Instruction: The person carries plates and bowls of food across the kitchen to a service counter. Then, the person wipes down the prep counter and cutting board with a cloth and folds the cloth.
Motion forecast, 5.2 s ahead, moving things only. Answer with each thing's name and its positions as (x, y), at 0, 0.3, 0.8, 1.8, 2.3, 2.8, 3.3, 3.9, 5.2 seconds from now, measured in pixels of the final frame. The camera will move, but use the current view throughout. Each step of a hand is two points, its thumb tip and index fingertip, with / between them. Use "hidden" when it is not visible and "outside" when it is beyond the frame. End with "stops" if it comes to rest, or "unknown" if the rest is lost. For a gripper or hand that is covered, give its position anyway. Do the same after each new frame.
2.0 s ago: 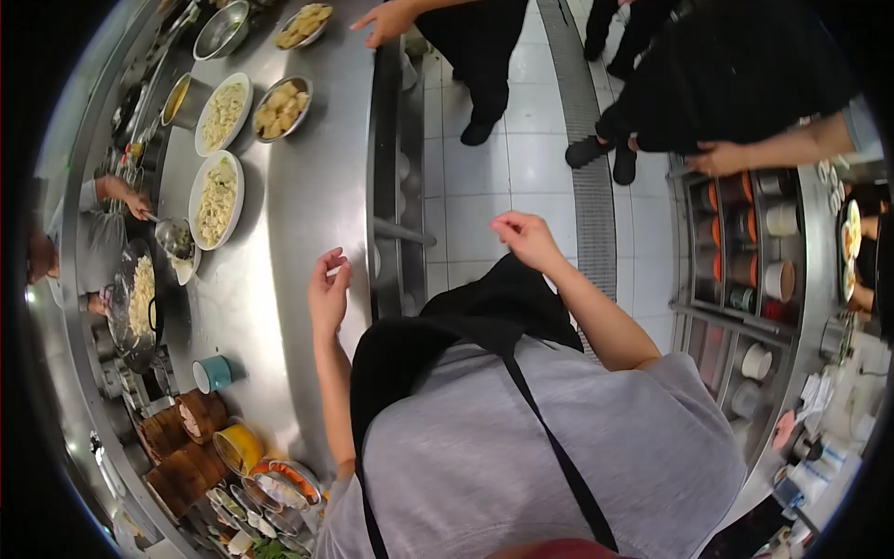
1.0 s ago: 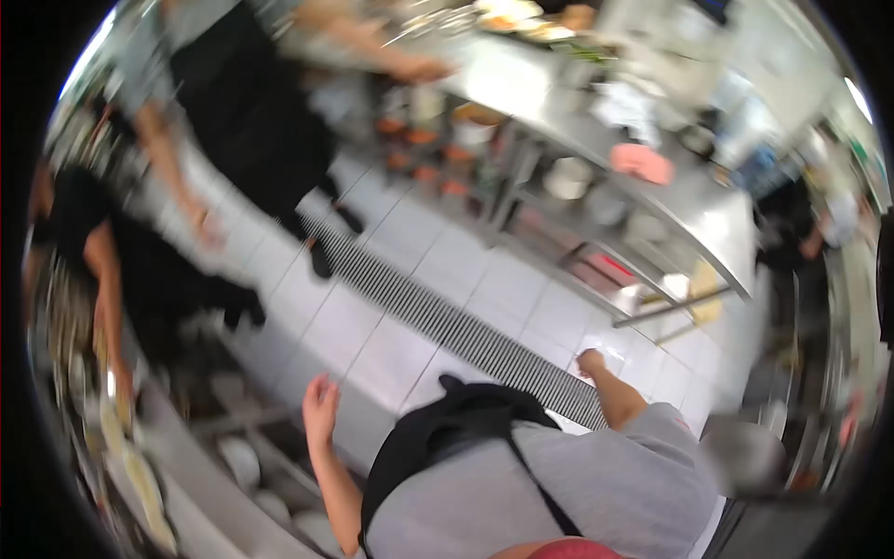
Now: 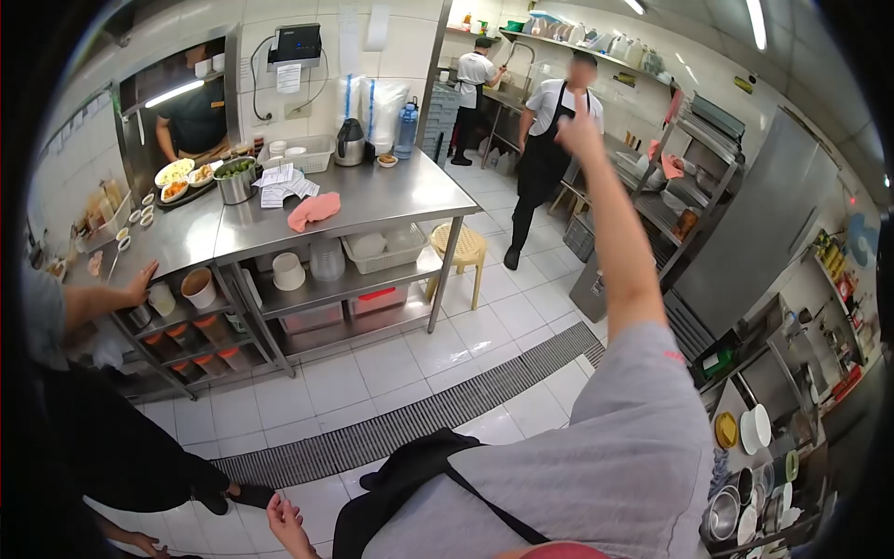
left hand: (285, 498)/(277, 491) (282, 500)/(275, 494) (274, 485)/(268, 479) outside unknown
right hand: (562, 116)/(575, 92) (572, 73)/(580, 52) (445, 118)/(441, 98) outside unknown

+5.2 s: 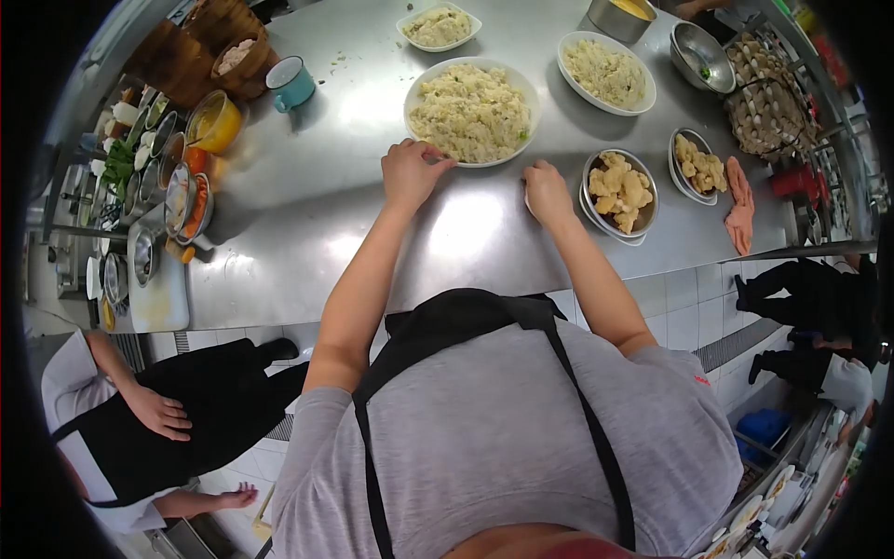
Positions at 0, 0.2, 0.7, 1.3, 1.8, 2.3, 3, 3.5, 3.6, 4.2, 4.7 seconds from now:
oval white plate of fried rice with a green piece: (471, 113) (472, 111) (469, 113) (424, 130) (376, 119) (363, 130) (361, 131) (361, 130) (362, 131) (361, 131) (342, 222)
oval white plate of fried rice: (606, 73) (606, 73) (606, 73) (609, 72) (565, 74) (516, 81) (502, 94) (495, 103) (494, 104) (499, 101) (495, 193)
left hand: (450, 158)/(434, 155) (453, 150)/(439, 146) (413, 122)/(415, 123) (397, 171)/(387, 158) (370, 160)/(364, 148) (354, 171)/(345, 160) (350, 161)/(343, 153) (353, 174)/(343, 166) (353, 174)/(341, 165) (354, 174)/(353, 161) (325, 260)/(342, 239)
right hand: (531, 178)/(528, 175) (536, 147)/(532, 145) (509, 111)/(510, 102) (578, 88)/(585, 113) (559, 105)/(569, 107) (536, 109)/(535, 100) (544, 117)/(540, 112) (530, 142)/(533, 134) (503, 142)/(507, 133) (516, 135)/(527, 125) (505, 218)/(536, 215)

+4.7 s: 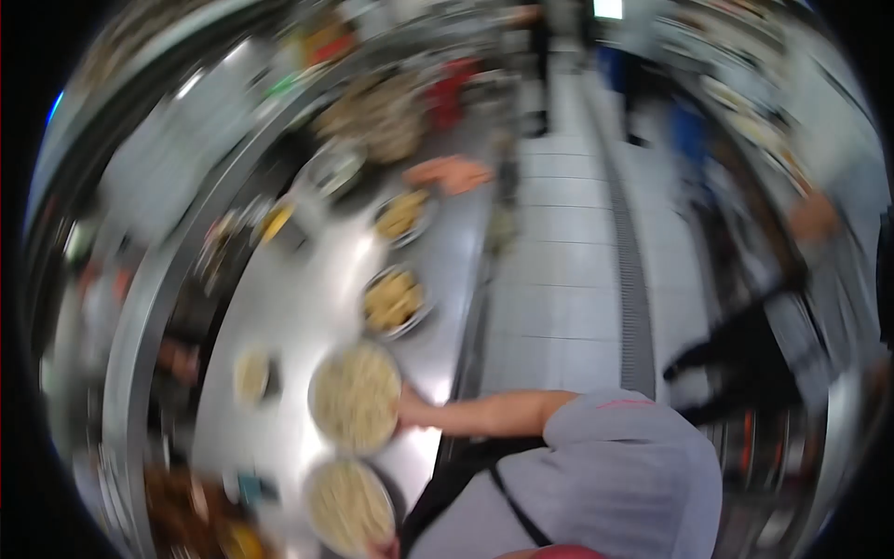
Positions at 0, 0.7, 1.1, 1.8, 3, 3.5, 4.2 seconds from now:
oval white plate of fried rice with a green piece: (349, 506) (443, 454) (522, 354) (588, 180) (782, 195) (798, 205) hidden
oval white plate of fried rice: (356, 397) (583, 394) (680, 325) (691, 200) (825, 249) stops
left hand: (366, 530)/(361, 512) (449, 467)/(455, 456) (511, 414)/(519, 409) (569, 193)/(565, 192) (769, 187)/(771, 193) (786, 200)/(788, 208) (671, 282)/(668, 298)
right hand: (381, 396)/(393, 370) (620, 420)/(616, 393) (700, 365)/(698, 347) (701, 234)/(700, 236) (806, 236)/(804, 236) (691, 273)/(686, 273) (564, 297)/(554, 311)

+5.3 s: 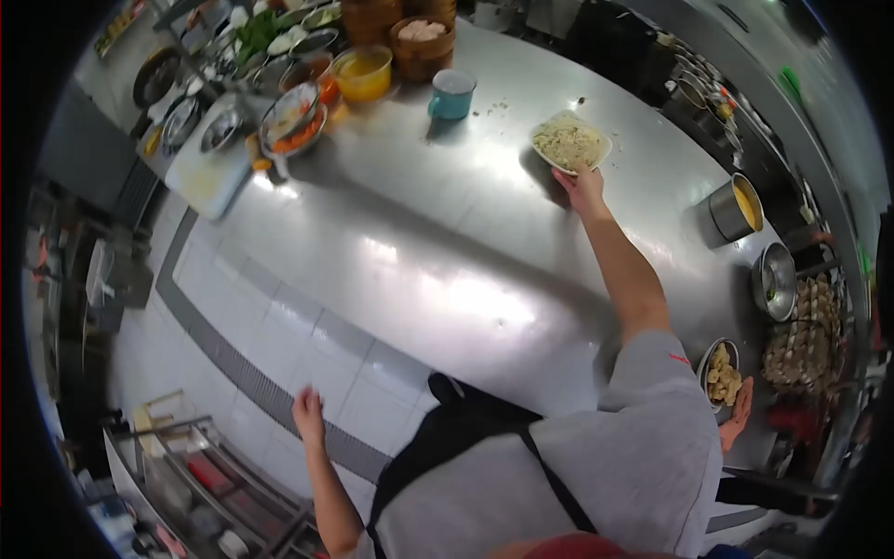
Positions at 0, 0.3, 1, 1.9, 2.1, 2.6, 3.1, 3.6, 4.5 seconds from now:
small square white dish of fried rice: (570, 144) (473, 223) (346, 405) (366, 420) (374, 451) (361, 437) (368, 445) stops
left hand: (314, 390)/(311, 384) (383, 300)/(384, 286) (324, 428)/(310, 384) (477, 413)/(467, 424) (490, 359)/(479, 373) (481, 125)/(480, 150) outside (335, 46)/(315, 60) (230, 110)/(233, 111)
right hand: (579, 161)/(578, 152) (510, 236)/(498, 222) (354, 337)/(332, 359) (346, 378)/(347, 402) (347, 416)/(346, 442) (357, 426)/(371, 446) (325, 163)/(328, 173) (322, 69)/(325, 71) (259, 14)/(261, 19)

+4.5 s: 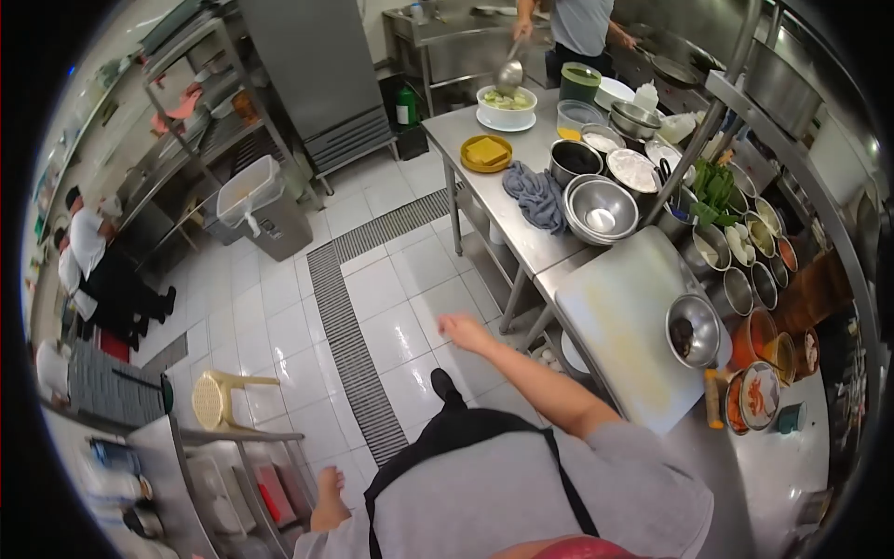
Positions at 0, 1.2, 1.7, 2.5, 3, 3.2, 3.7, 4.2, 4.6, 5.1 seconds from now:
white bowl of broccoli soup with underplate: (506, 105) (498, 85) (491, 66) (368, 130) (266, 330) (256, 465) outside hidden hidden hidden
left hand: (337, 466)/(342, 469) (501, 86)/(506, 104) (503, 74)/(511, 92) (434, 139)/(430, 171) (358, 336)/(346, 372) unknown
right hand: (436, 318)/(440, 323) (527, 106)/(529, 117) (514, 101)/(517, 110) (375, 200)/(391, 211) (276, 401)/(299, 406) (257, 492)/(278, 494) outside unknown

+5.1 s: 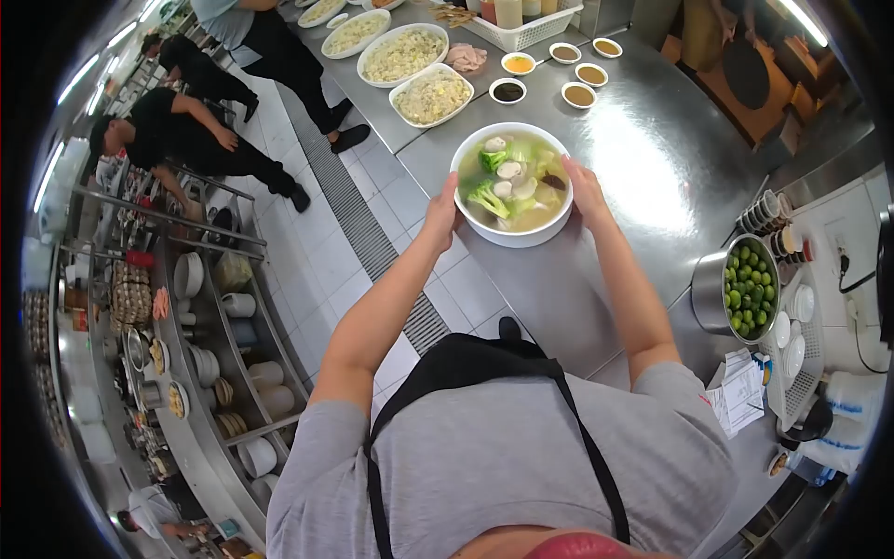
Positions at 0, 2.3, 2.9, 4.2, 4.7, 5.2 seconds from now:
white bowl of broccoli soup with underplate: (513, 182) (510, 156) (510, 156) (510, 156) hidden hidden
pink cloth: hidden (605, 456) (563, 547) (684, 557) hidden hidden
left hand: (453, 170)/(469, 185) (517, 485)/(516, 466) (572, 541)/(558, 535) outside outside outside
right hand: (566, 153)/(555, 159) (610, 465)/(611, 453) (565, 543)/(550, 530) outside outside outside

